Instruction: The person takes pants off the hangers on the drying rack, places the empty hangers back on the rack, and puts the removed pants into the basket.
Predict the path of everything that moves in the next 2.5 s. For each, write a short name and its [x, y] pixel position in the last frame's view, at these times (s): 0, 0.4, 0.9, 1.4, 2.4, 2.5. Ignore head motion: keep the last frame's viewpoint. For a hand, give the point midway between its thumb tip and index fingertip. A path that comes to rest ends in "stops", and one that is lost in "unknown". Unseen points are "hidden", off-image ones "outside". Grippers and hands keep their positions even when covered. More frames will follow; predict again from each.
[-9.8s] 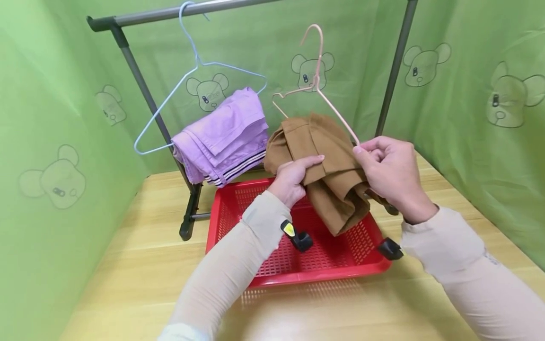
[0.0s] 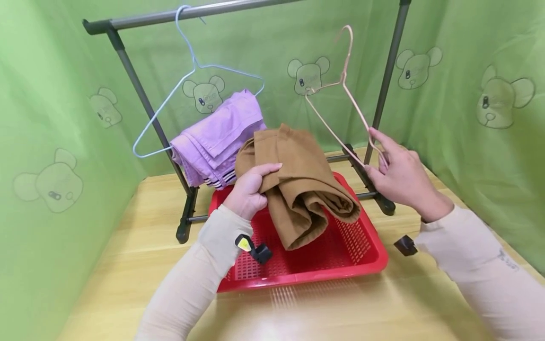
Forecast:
brown folded pants: [293, 182] [292, 184] [291, 189] [290, 194] [285, 196] [284, 197]
left hand: [297, 165] [295, 167] [295, 173] [295, 178] [289, 183] [289, 184]

